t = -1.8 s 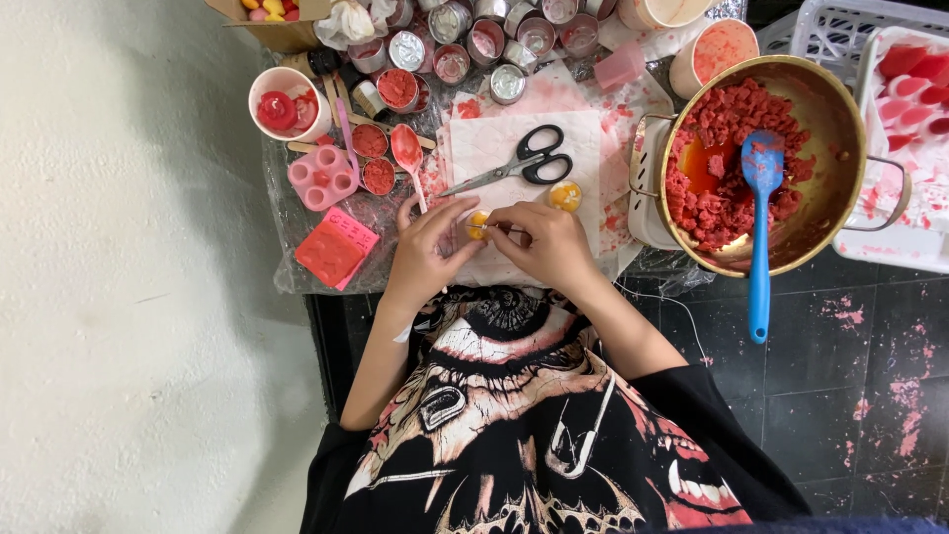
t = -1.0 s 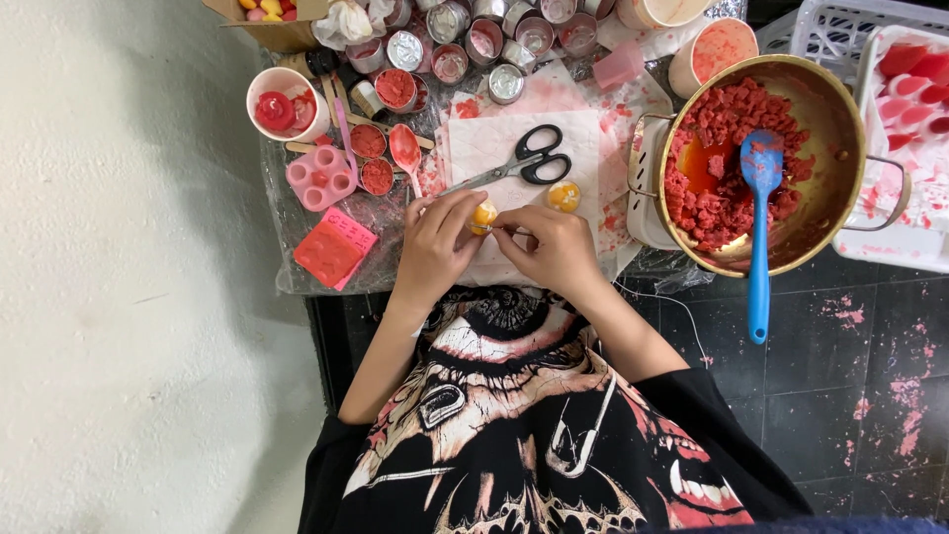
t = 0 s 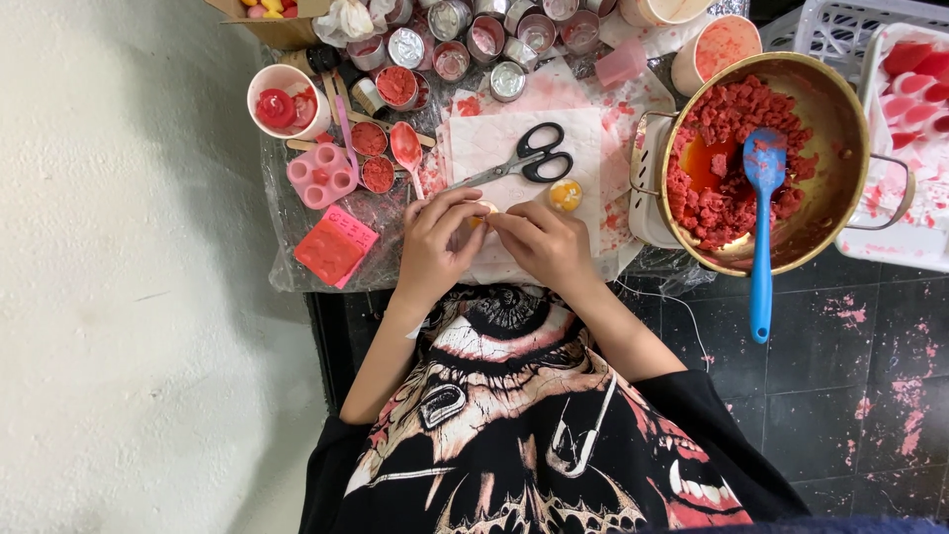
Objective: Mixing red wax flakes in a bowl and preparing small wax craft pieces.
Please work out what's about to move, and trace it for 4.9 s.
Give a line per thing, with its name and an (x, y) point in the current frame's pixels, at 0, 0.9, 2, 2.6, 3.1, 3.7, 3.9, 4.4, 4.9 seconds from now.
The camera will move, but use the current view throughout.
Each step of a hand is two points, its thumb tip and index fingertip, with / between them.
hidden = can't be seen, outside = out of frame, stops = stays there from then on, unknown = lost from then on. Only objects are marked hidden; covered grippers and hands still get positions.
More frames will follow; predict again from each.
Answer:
yellow and white wax piece: (480, 214) (481, 214) (482, 214) (487, 213) (472, 206) (476, 211) (477, 211) (477, 189) (475, 191)
yellow and white wax piece: (564, 194) (564, 194) (564, 194) (564, 194) (564, 194) (564, 194) (562, 195) (557, 197) (496, 213)
thin metal carving tool: (508, 225) (505, 224) (507, 229) (512, 233) (520, 233) (519, 217) (561, 205) (554, 232) (512, 257)
left hand: (486, 227)/(485, 209) (486, 229)/(487, 210) (479, 234)/(480, 191) (477, 223)/(488, 199) (487, 225)/(464, 184) (490, 228)/(471, 190) (486, 230)/(469, 187) (494, 216)/(473, 170) (473, 223)/(478, 201)
right hand: (500, 224)/(493, 215) (498, 227)/(503, 216) (493, 228)/(497, 220) (498, 234)/(501, 226) (516, 237)/(519, 227) (522, 226)/(515, 209) (551, 208)/(552, 191) (549, 213)/(585, 169) (494, 242)/(518, 189)

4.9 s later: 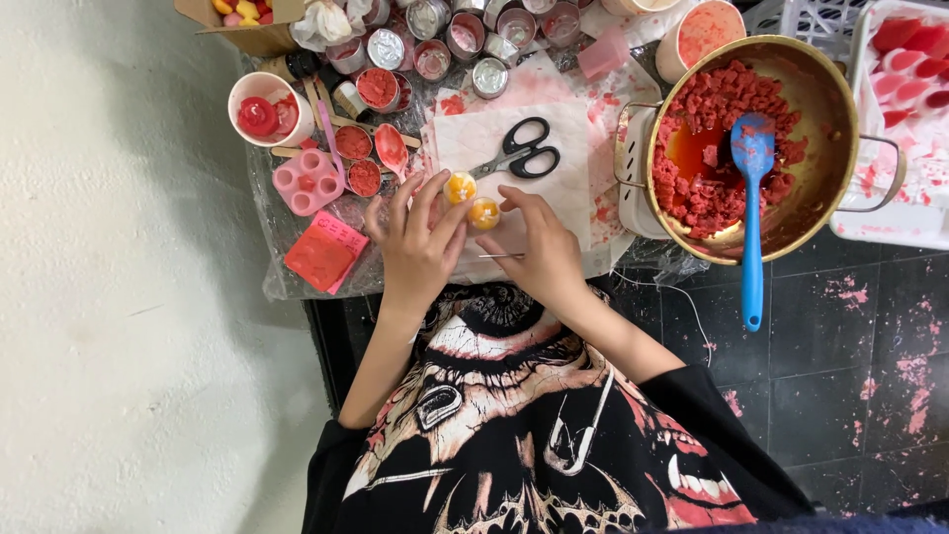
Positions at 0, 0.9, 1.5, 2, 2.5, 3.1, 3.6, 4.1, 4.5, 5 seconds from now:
thin metal carving tool: (503, 257) (521, 226) hidden hidden (508, 221) stops
left hand: (462, 224)/(466, 202) (485, 224)/(485, 214) (482, 224)/(486, 214) (482, 226)/(481, 213) (481, 227)/(480, 213) (482, 227)/(480, 211) (485, 221)/(481, 214) (479, 227)/(481, 207) (480, 225)/(480, 214) (482, 224)/(480, 215)
right hand: (484, 243)/(506, 188) (531, 239)/(525, 216) (498, 225)/(498, 213) stops

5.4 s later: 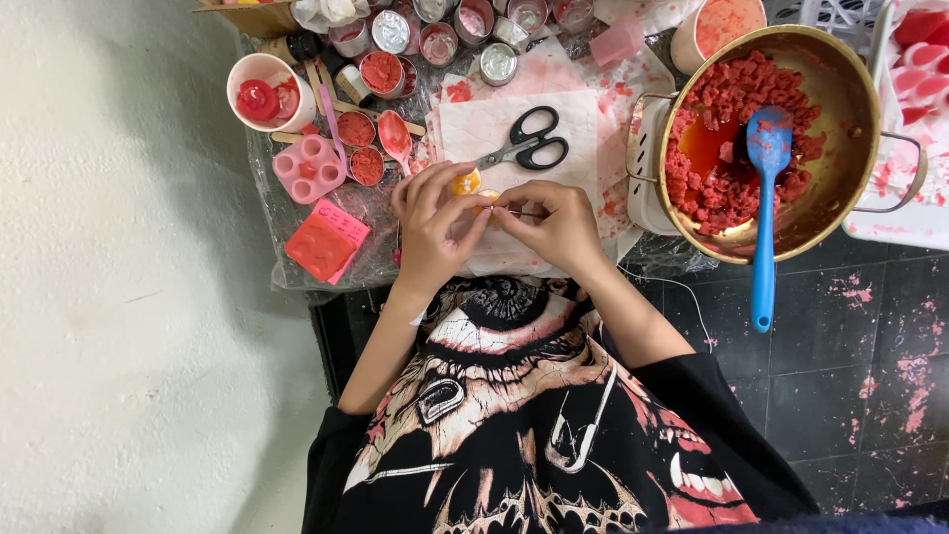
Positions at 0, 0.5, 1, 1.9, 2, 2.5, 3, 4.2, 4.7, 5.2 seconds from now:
yellow and white wax piece: (488, 197) (488, 196) (488, 197) (485, 211) (486, 218) (453, 221) (469, 219) (482, 219) stops
thin metal carving tool: (519, 212) (520, 212) (522, 212) (529, 209) (525, 211) (510, 209) (514, 222) (504, 228) (507, 230) (514, 233)
left hand: (488, 213)/(484, 204) (489, 214)/(485, 206) (489, 213)/(484, 208) (496, 224)/(481, 194) (494, 228)/(480, 204) (447, 237)/(453, 192) (476, 237)/(468, 202) (478, 234)/(477, 218) (484, 242)/(482, 219) (490, 248)/(482, 200)
right hand: (499, 213)/(504, 203) (500, 210)/(503, 205) (500, 211)/(503, 208) (533, 221)/(526, 195) (528, 222)/(522, 195) (522, 220)/(511, 202) (515, 225)/(512, 211) (492, 232)/(493, 222) stops

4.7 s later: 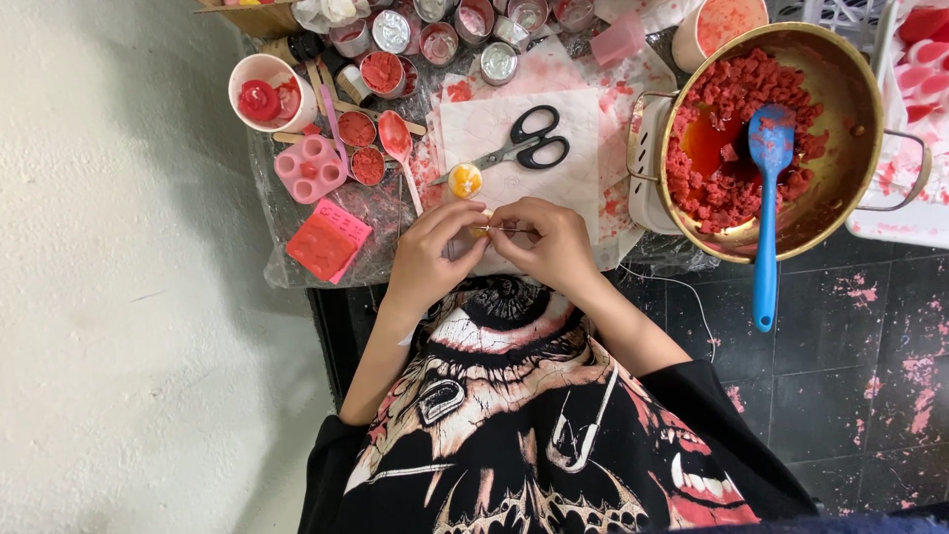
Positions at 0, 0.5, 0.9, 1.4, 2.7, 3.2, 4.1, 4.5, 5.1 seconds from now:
yellow and white wax piece: (480, 224) (480, 223) (485, 218) (484, 213) (483, 220) (487, 217) (471, 210) (453, 217) (483, 227)
thin metal carving tool: (507, 228) (514, 232) (517, 232) (517, 233) (493, 231) (514, 233) (501, 228) (504, 209) (509, 202)
left hand: (484, 240)/(481, 217) (490, 246)/(482, 198) (482, 233)/(487, 199) (484, 230)/(491, 204) (489, 242)/(484, 200) (485, 237)/(488, 203) (475, 230)/(472, 197) (464, 229)/(444, 192) (470, 244)/(449, 212)
right hand: (495, 230)/(497, 219) (495, 236)/(496, 223) (500, 235)/(500, 222) (501, 236)/(503, 229) (498, 232)/(500, 222) (502, 235)/(499, 224) (510, 236)/(509, 230) (513, 217)/(510, 205) (513, 211)/(518, 199)

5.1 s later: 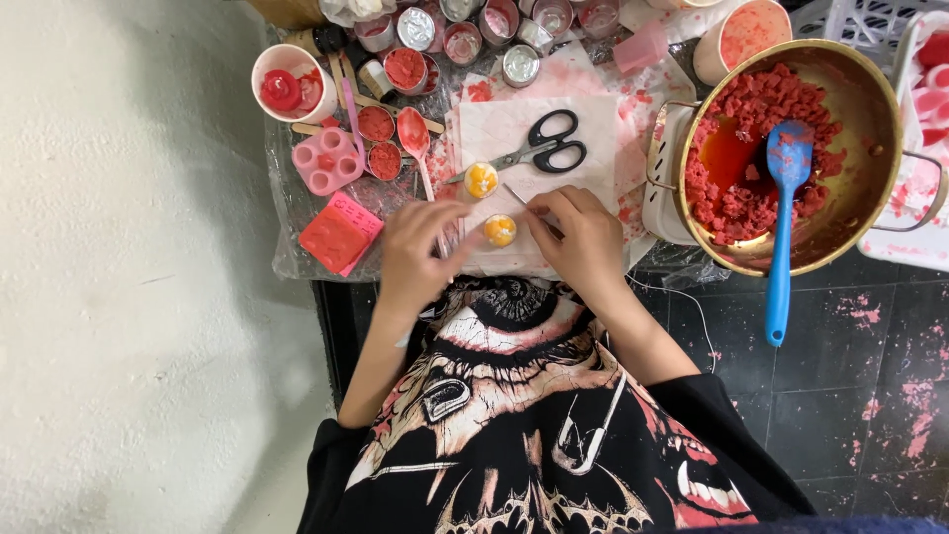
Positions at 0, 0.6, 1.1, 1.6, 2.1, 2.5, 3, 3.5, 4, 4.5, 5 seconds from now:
pink tweezers: (353, 116) (353, 116) (353, 116) (353, 116) (355, 98) (352, 135) (409, 195) (336, 207) (445, 228) (586, 253) (575, 258)
left hand: (485, 246)/(467, 214) (389, 209)/(381, 204) (451, 223)/(449, 216) (362, 130)/(350, 131) (359, 114)/(347, 126) (347, 138)/(347, 132) (402, 195)/(402, 186) (331, 207)/(327, 195) (433, 216)/(423, 210) (495, 243)/(496, 203) (508, 247)/(502, 206)
right hand: (530, 216)/(536, 204) (498, 250)/(503, 203) (506, 237)/(509, 192) (511, 240)/(509, 200) (511, 244)/(510, 200) (503, 236)/(504, 200) (446, 233)/(447, 223) (426, 239)/(428, 235) (436, 250)/(429, 207) (551, 242)/(562, 236) (537, 246)/(552, 243)

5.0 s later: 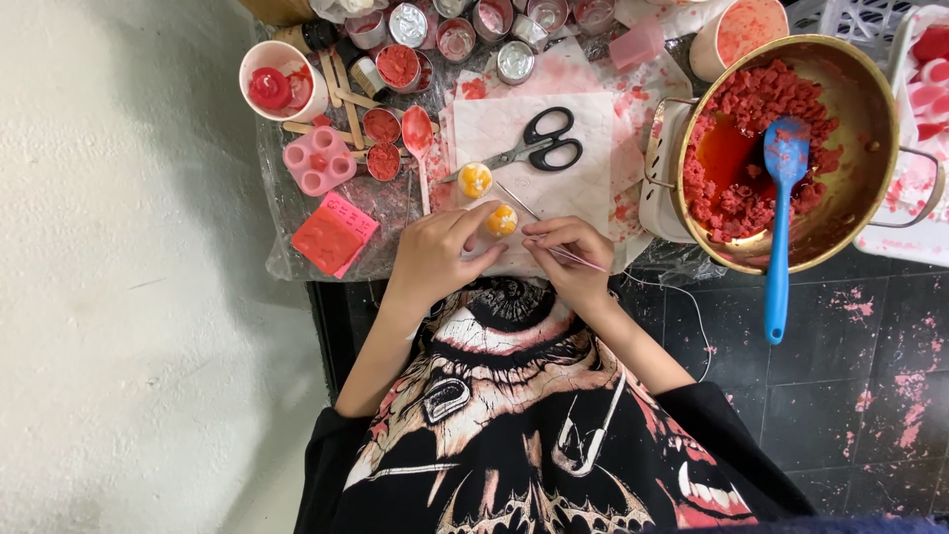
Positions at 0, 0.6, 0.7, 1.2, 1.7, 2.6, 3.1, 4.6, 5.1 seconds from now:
left hand: (500, 245)/(494, 204) (501, 241)/(491, 205) (501, 241)/(491, 205) (501, 241)/(487, 205) (500, 242)/(487, 205) (508, 246)/(502, 219) (472, 245)/(461, 239) (452, 198)/(445, 187) (468, 200)/(455, 187)

